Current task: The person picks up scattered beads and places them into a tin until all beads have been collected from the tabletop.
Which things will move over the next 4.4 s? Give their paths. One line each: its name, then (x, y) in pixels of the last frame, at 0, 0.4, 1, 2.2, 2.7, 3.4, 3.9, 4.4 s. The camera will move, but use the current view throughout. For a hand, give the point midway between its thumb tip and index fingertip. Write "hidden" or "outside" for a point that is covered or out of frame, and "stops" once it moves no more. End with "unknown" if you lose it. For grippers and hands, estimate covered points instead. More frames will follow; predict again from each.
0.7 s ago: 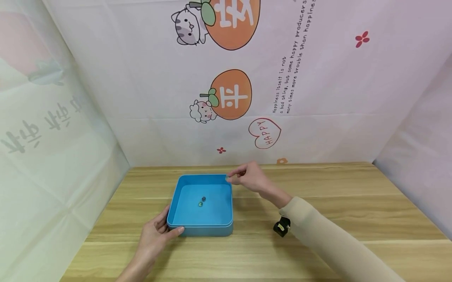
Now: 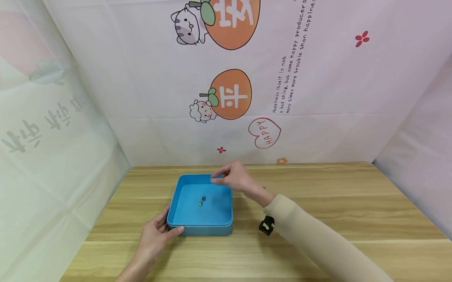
green glass bead: (213, 179) (207, 182) (206, 186) (213, 203) stops
right hand: (216, 181) (212, 183) (210, 187) (245, 179) (261, 181) (269, 187) stops

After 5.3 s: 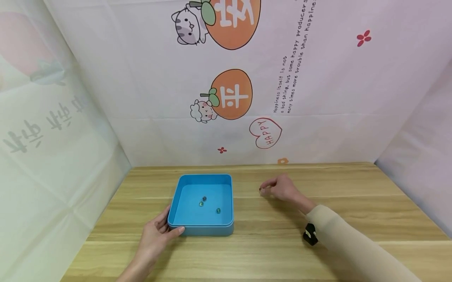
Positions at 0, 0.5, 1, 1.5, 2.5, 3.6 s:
dark amber glass bead: (260, 190) (255, 187) (248, 183) (238, 180) (214, 182) (207, 189)
right hand: (266, 191) (261, 188) (254, 185) (243, 181) (218, 184) (211, 190)

